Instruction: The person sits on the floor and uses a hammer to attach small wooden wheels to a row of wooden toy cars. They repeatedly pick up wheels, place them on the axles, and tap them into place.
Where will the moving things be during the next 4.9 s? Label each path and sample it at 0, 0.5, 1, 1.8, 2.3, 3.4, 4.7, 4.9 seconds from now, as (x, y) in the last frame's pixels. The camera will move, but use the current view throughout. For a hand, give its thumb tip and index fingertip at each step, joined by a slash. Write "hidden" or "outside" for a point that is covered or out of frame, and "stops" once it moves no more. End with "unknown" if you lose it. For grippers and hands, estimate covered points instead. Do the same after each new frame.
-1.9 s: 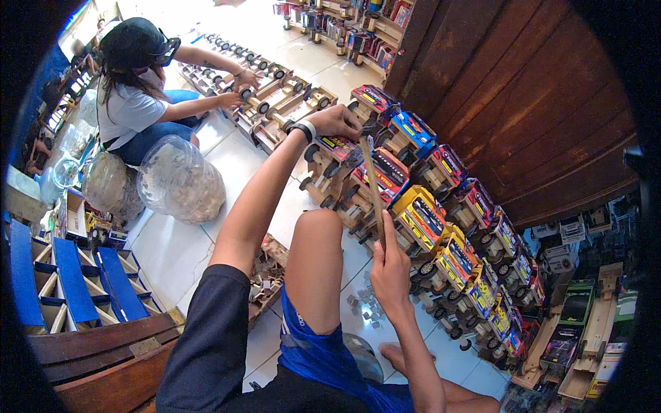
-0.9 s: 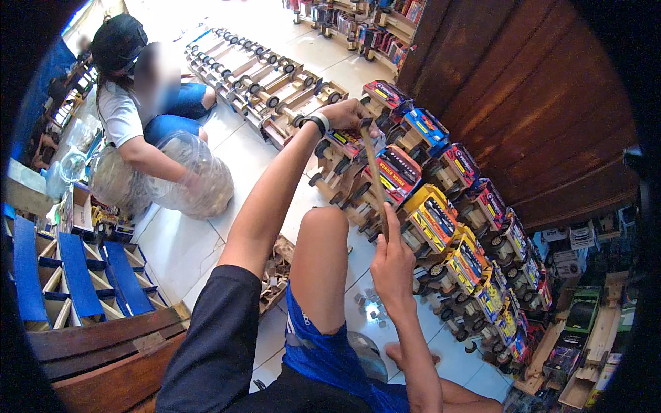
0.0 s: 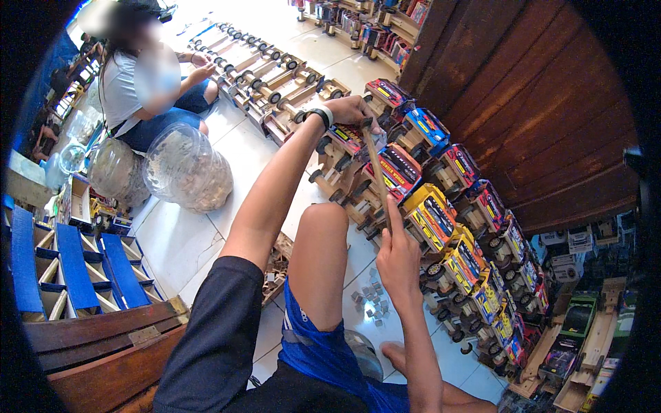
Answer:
wooden-handled hammer: (378, 173) (378, 171) (390, 155) (379, 168) (390, 178) (402, 296) (406, 294) (406, 289)
left hand: (367, 130)/(372, 131) (367, 130)/(371, 128) (369, 123)/(374, 126) (370, 130)/(374, 127) (365, 127)/(370, 131) (340, 293)/(345, 282) (415, 170)/(414, 170) (414, 177)/(415, 174)
right hand: (388, 231)/(396, 193) (388, 232)/(396, 192) (395, 229)/(404, 187) (397, 223)/(399, 184) (401, 235)/(408, 197) (395, 343)/(409, 319) (390, 347)/(403, 325) (390, 344)/(406, 320)

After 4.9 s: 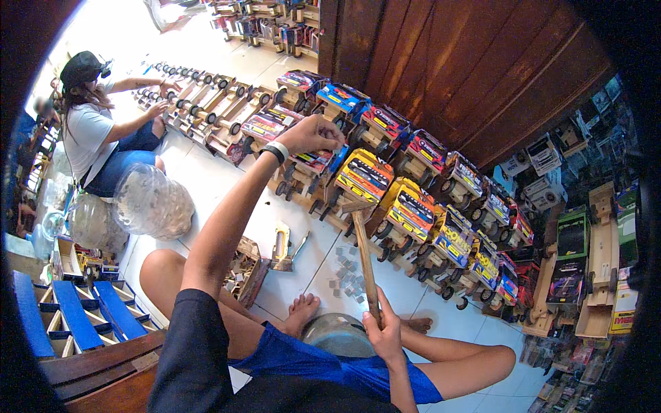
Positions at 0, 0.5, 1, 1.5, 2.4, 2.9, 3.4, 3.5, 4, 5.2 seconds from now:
wooden-handled hammer: (365, 255) (360, 256) (357, 204) (349, 190) (339, 190) (343, 189) (408, 220) (415, 229) (402, 252) (421, 254)
left hand: (339, 147)/(341, 144) (337, 146)/(341, 144) (339, 145)/(344, 142) (334, 142)/(336, 139) (340, 144)/(343, 145) (335, 143)/(337, 142) (334, 223)/(337, 223) (343, 269)/(344, 269) (338, 248)/(335, 240) (372, 171)/(370, 164)
right hand: (365, 314)/(375, 286) (364, 313)/(372, 286) (364, 266)/(373, 229) (360, 258)/(366, 217) (358, 253)/(359, 211) (361, 244)/(362, 206) (403, 283)/(416, 251) (405, 290)/(419, 260) (399, 311)/(411, 284) (405, 308)/(422, 282)

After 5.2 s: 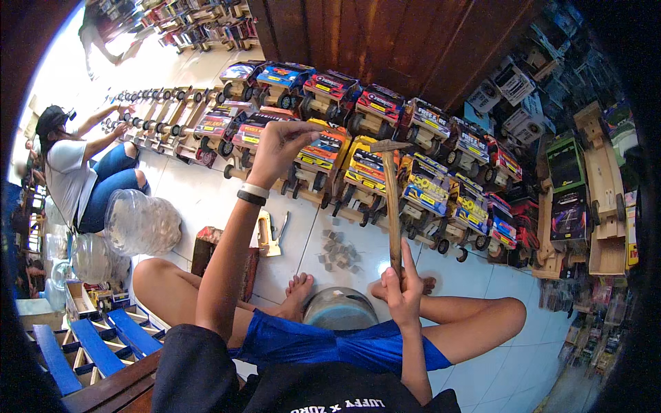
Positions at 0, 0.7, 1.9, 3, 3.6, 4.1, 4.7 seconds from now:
wooden-handled hammer: (393, 210) (393, 211) (356, 192) (351, 192) (353, 184) (390, 203) (382, 217)
small grey square piece: (321, 132) (339, 137) (347, 140) (345, 146) (348, 143) hidden hidden
left hand: (319, 136)/(317, 130) (344, 137)/(340, 133) (345, 139)/(347, 137) (347, 141)/(346, 140) (348, 141)/(347, 141) (327, 191)/(328, 210) (333, 246)/(328, 236)
right hand: (388, 270)/(402, 239) (387, 273)/(401, 242) (367, 253)/(373, 217) (367, 251)/(368, 215) (372, 250)/(374, 210) (380, 263)/(397, 233) (377, 274)/(388, 246)

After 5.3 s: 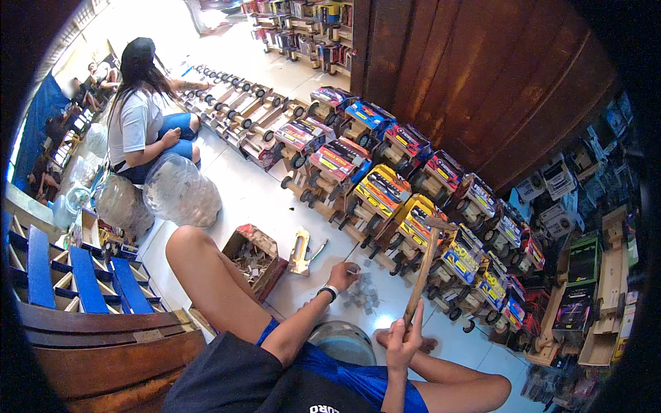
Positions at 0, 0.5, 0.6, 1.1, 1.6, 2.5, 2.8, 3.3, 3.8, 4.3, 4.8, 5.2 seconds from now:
wooden-handled hammer: (423, 272) (430, 276) (433, 276) (444, 287) (445, 295) (435, 281) (433, 279) (448, 280) (455, 277) (458, 273) (458, 284) (485, 317)
small grey square piece: hidden (385, 273) (389, 260) (443, 225) (452, 231) (449, 234) (448, 234) (450, 235) (450, 235) (449, 233) stops
left hand: (360, 277)/(358, 272) (376, 279)/(382, 267) (382, 267)/(385, 255) (430, 218)/(429, 216) (443, 222)/(441, 218) (441, 226)/(443, 223) (440, 224)/(441, 222) (441, 226)/(442, 221) (443, 227)/(443, 224) (444, 226)/(442, 224) (442, 214)/(441, 212) (359, 290)/(359, 283)
right hand: (400, 320)/(419, 300) (405, 321)/(425, 302) (407, 321)/(426, 302) (412, 334)/(434, 315) (411, 339)/(434, 323) (411, 327)/(434, 306) (409, 327)/(432, 306) (416, 327)/(441, 306) (421, 329)/(447, 308) (428, 332)/(452, 308) (436, 338)/(458, 314) (452, 347)/(473, 336)

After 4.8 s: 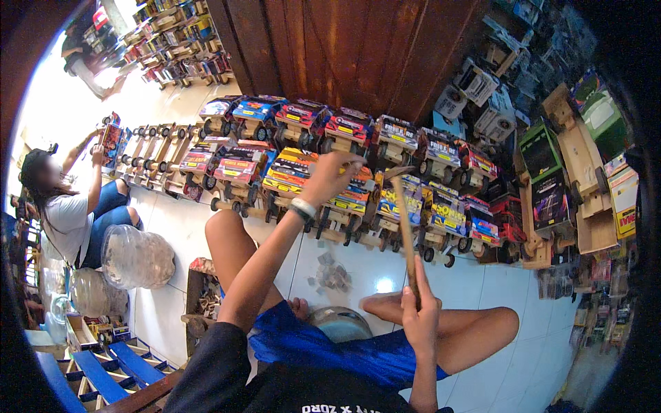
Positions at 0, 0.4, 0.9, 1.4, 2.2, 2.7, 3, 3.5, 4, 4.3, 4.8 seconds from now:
wooden-handled hammer: (406, 229) (455, 248) (449, 248) (444, 245) (443, 244) (440, 248) (441, 248) (442, 256) (440, 270) (441, 263) (431, 249)
small grey square piece: hidden hidden hidden hidden hidden (350, 266) (365, 225) (402, 186) (415, 189) stops
left hand: (361, 169)/(361, 167) (327, 272)/(324, 265) (328, 262)/(326, 253) (327, 260)/(327, 253) (333, 257)/(329, 257) (352, 267)/(353, 264) (362, 229)/(366, 220) (404, 190)/(406, 180) (417, 188)/(414, 185) stops
right hand: (409, 291)/(420, 259) (434, 291)/(453, 271) (429, 292)/(448, 271) (426, 288)/(444, 267) (425, 288)/(444, 267) (422, 290)/(438, 271) (421, 291)/(438, 271) (421, 301)/(437, 282) (418, 314)/(433, 297) (424, 307)/(445, 287) (418, 301)/(435, 275)

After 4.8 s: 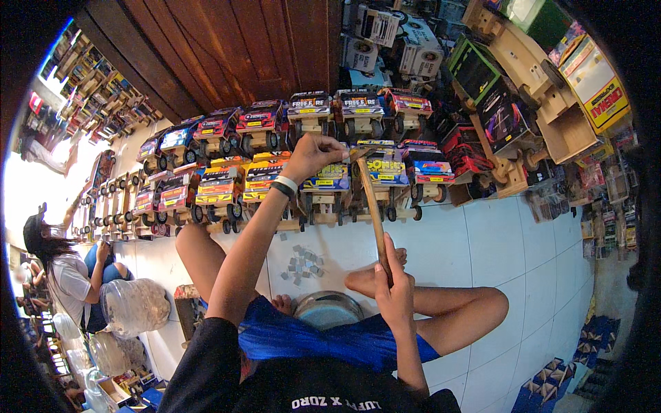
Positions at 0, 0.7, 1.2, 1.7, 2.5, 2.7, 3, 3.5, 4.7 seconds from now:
wooden-handled hammer: (374, 210) (366, 211) (362, 213) (353, 212) (385, 221) (388, 220) (409, 232) (410, 236) (425, 240)
left hand: (347, 156)/(344, 152) (344, 155)/(344, 151) (345, 155)/(344, 153) (346, 154)/(344, 152) (350, 156)/(347, 153) (349, 152)/(345, 148) (311, 226)/(310, 232) (299, 254)/(295, 244) (401, 148)/(400, 147)
right hand: (378, 268)/(387, 235) (373, 267)/(381, 233) (369, 267)/(376, 234) (366, 268)/(371, 234) (388, 278)/(397, 246) (390, 277)/(399, 246) (399, 284)/(413, 259) (396, 285)/(413, 262) (407, 290)/(421, 270)

